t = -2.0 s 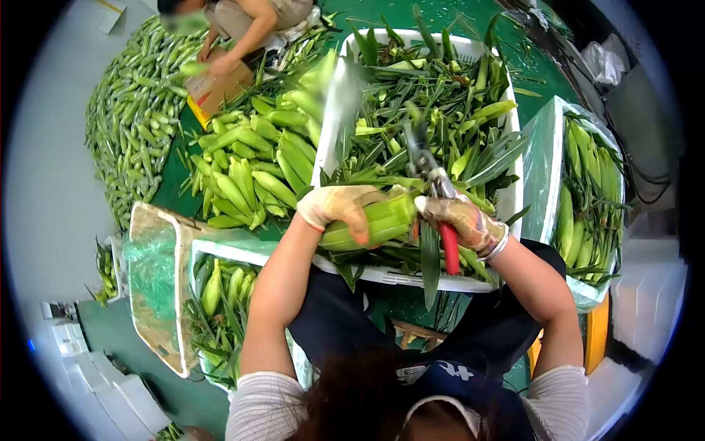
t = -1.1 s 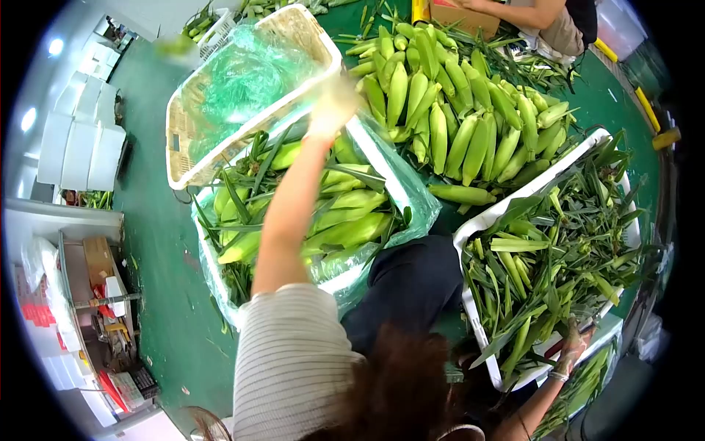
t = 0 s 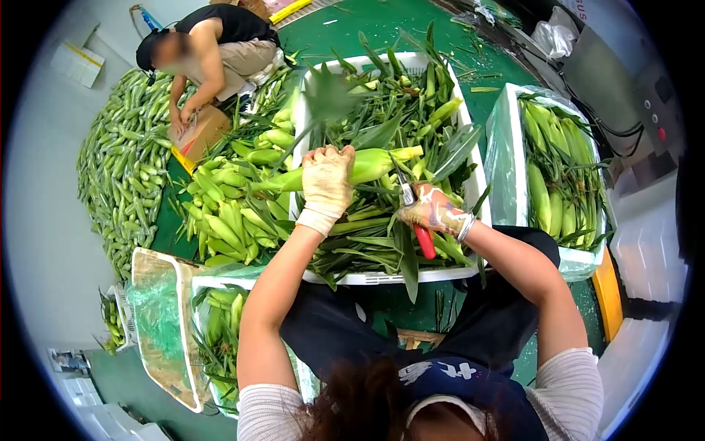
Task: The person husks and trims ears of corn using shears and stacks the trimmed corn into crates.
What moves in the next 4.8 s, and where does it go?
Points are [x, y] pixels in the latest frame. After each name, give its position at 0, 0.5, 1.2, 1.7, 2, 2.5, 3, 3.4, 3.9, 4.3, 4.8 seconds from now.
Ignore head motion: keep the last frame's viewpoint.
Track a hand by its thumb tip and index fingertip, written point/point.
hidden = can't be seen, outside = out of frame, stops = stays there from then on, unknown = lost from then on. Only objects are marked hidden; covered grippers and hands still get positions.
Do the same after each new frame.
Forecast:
red-handled shears: [410, 201] [406, 193] [449, 176] [397, 198] [408, 202] [408, 204] [381, 174] [412, 199] [411, 218] [349, 242] [402, 223]
green ear of corn: [347, 169] [352, 161] [282, 190] [367, 200] [357, 194] [335, 209] [309, 172] hidden hidden hidden hidden
green ear of corn: hidden hidden hidden hidden hidden hidden hidden [230, 314] [229, 318] [244, 223] [337, 205]
left hand: [347, 181]/[348, 152] [336, 178]/[311, 153] [230, 164]/[246, 164] [378, 175]/[369, 168] [377, 201]/[355, 179] [352, 196]/[362, 187] [283, 135]/[289, 139] [191, 185]/[202, 176] [238, 331]/[223, 318] [260, 250]/[253, 210] [342, 236]/[345, 199]
right hand: [398, 214]/[410, 210] [388, 214]/[397, 185] [434, 190]/[448, 170] [380, 218]/[381, 200] [394, 225]/[398, 196] [403, 229]/[391, 210] [363, 195]/[371, 187] [398, 199]/[397, 203] [398, 230]/[399, 207] [348, 260]/[353, 213] [400, 238]/[410, 198]

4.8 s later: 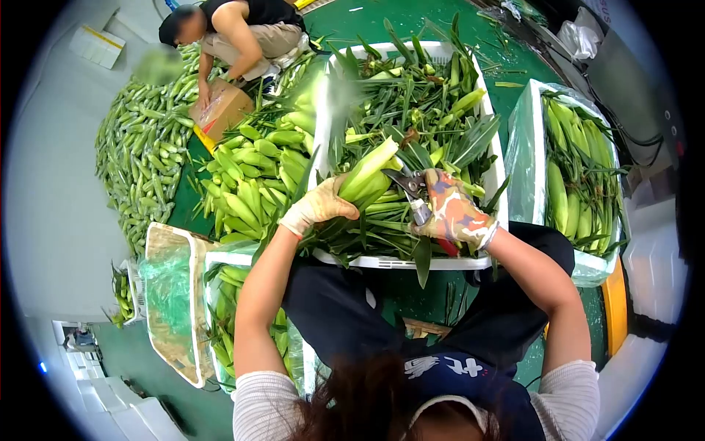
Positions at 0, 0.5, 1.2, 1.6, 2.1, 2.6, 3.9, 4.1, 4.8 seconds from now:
red-handled shears: [419, 207] [422, 193] [399, 142] [436, 188] [434, 192] [442, 163] [415, 206] [453, 173] [481, 154]
green ear of corn: [355, 185] [360, 218] [363, 159] [369, 176] [353, 184] [294, 138] hidden hidden hidden
green ear of corn: hidden hidden hidden hidden hidden hidden [311, 160] [394, 156] [423, 145]
left hand: [357, 216]/[363, 180] [266, 225]/[271, 223] [342, 210]/[315, 167] [388, 180]/[366, 150] [369, 198]/[376, 174] [258, 131]/[267, 128] [304, 190]/[291, 143] [387, 181]/[383, 137] [416, 154]/[443, 130]
right hand: [416, 222]/[428, 182] [415, 210]/[430, 179] [367, 158]/[377, 134] [427, 210]/[434, 172] [428, 220]/[422, 206] [437, 161]/[422, 171] [405, 236]/[408, 200] [433, 194]/[438, 172] [459, 165]/[473, 147]

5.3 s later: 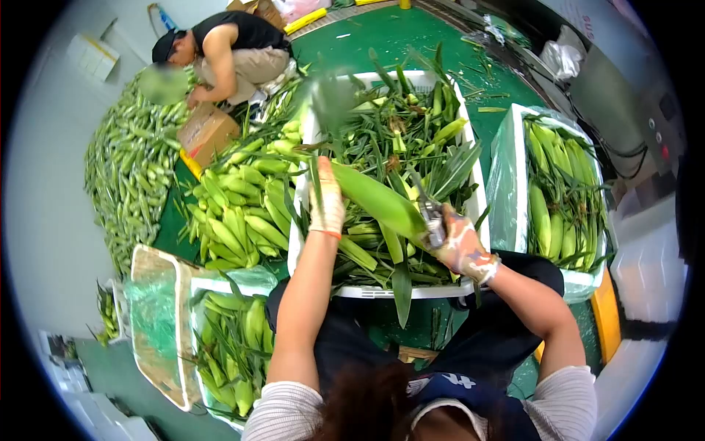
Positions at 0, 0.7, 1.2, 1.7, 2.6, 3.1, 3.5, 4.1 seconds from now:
red-handled shears: [432, 220] [405, 226] [421, 212] [425, 192] [456, 174] [368, 237] [404, 216] [433, 183]
green ear of corn: [374, 198] [359, 211] [354, 224] [333, 224] hidden hidden hidden hidden
green ear of corn: hidden hidden hidden hidden [257, 321] [225, 218] [333, 210] [367, 179]
left hand: [318, 157]/[341, 168] [375, 196]/[363, 184] [377, 219]/[370, 194] [336, 179]/[350, 186] [260, 330]/[247, 326] [218, 245]/[234, 226] [345, 211]/[344, 199] [370, 198]/[367, 170]
right hand: [426, 236]/[439, 214] [384, 243]/[389, 217] [407, 226]/[411, 232] [414, 203]/[410, 203] [443, 189]/[458, 160] [364, 259]/[365, 206] [390, 238]/[403, 211] [412, 198]/[427, 176]

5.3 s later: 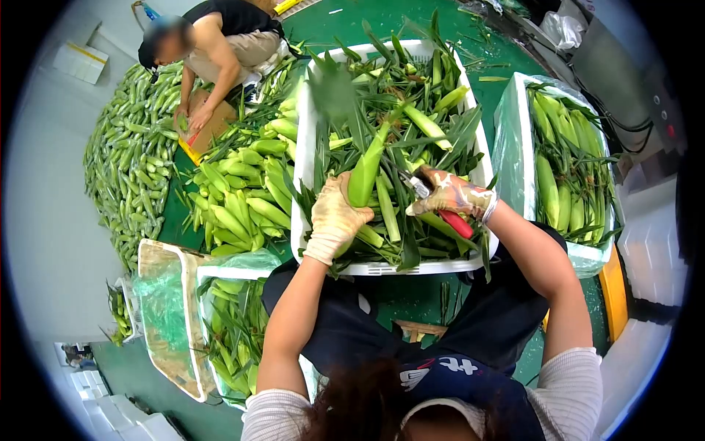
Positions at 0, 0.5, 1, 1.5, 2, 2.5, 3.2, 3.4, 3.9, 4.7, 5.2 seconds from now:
red-handled shears: [422, 190] [435, 172] [419, 174] [419, 184] [404, 200] [382, 210] [423, 207] [451, 166] [419, 213] [407, 184] [416, 212]
green ear of corn: [357, 193] [351, 189] [344, 199] [195, 189] [196, 194] hidden hidden hidden hidden hidden hidden
green ear of corn: hidden hidden hidden [218, 287] [214, 289] [261, 187] [347, 144] [364, 161] [354, 179] [348, 187] [334, 212]
left hand: [370, 211]/[352, 173] [358, 205]/[345, 168] [330, 199]/[352, 176] [194, 193]/[198, 191] [239, 282]/[244, 282] [269, 199]/[251, 177] [322, 150]/[326, 126] [341, 154]/[352, 137] [320, 154]/[328, 148] [376, 187]/[362, 166] [347, 210]/[370, 203]
right hand: [412, 212]/[418, 182] [422, 193]/[434, 192] [400, 185]/[400, 185] [406, 193]/[408, 190] [391, 210]/[393, 207] [370, 236]/[388, 202] [412, 227]/[420, 222] [430, 173]/[434, 174] [414, 223]/[419, 200] [396, 208]/[402, 177] [407, 239]/[391, 210]

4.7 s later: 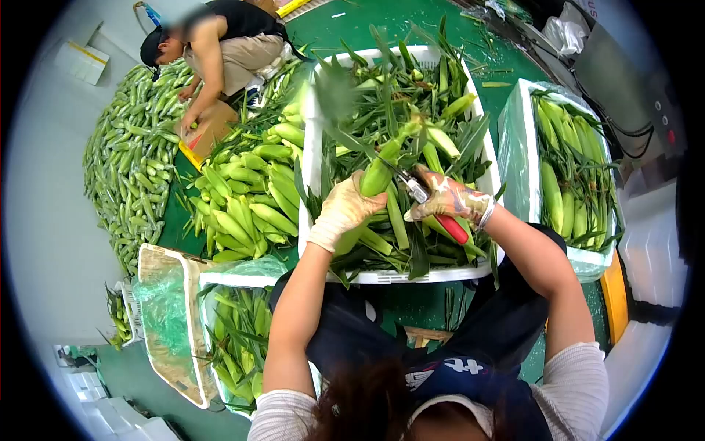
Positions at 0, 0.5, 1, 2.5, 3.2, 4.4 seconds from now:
red-handled shears: [419, 193] [429, 221] [442, 189] [417, 229] [435, 163] [433, 180]
green ear of corn: [363, 196] [356, 224] [270, 190] hidden hidden hidden
green ear of corn: hidden hidden hidden [304, 189] [367, 186] [357, 199]
left hand: [388, 196]/[373, 174] [363, 220]/[384, 213] [246, 163]/[256, 158] [296, 163]/[290, 144] [380, 163]/[358, 152] [387, 200]/[369, 176]
right hand: [409, 218]/[413, 186] [420, 248]/[403, 219] [432, 196]/[424, 204] [400, 255]/[411, 207] [425, 176]/[444, 155] [416, 188]/[428, 195]

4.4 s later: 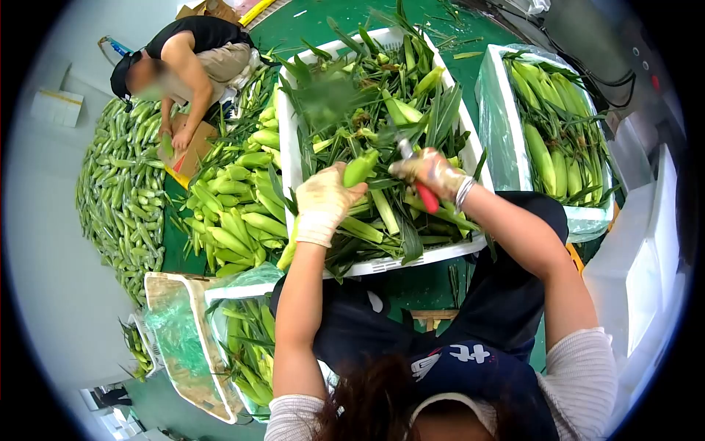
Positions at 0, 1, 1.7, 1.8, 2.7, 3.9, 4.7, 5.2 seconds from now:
red-handled shears: [410, 160] [399, 188] [418, 115] [431, 124] hidden [385, 188] [358, 144] [413, 143]
green ear of corn: [336, 193] [314, 167] [295, 168] [256, 168] hidden hidden hidden hidden
green ear of corn: hidden hidden hidden hidden hidden [280, 181] [351, 194] [313, 199]
left hand: [366, 189]/[345, 167] [257, 162]/[279, 157] [241, 162]/[248, 157] [212, 181]/[221, 170] [246, 390]/[238, 391] [215, 188]/[235, 176] [328, 159]/[329, 142] [272, 145]/[288, 149]
right hand: [393, 171]/[408, 176] [387, 205]/[399, 195] [395, 124]/[403, 126] [408, 126]/[419, 120] [446, 130]/[450, 127] [372, 207]/[383, 198] [336, 118]/[329, 109] [392, 157]/[390, 128]

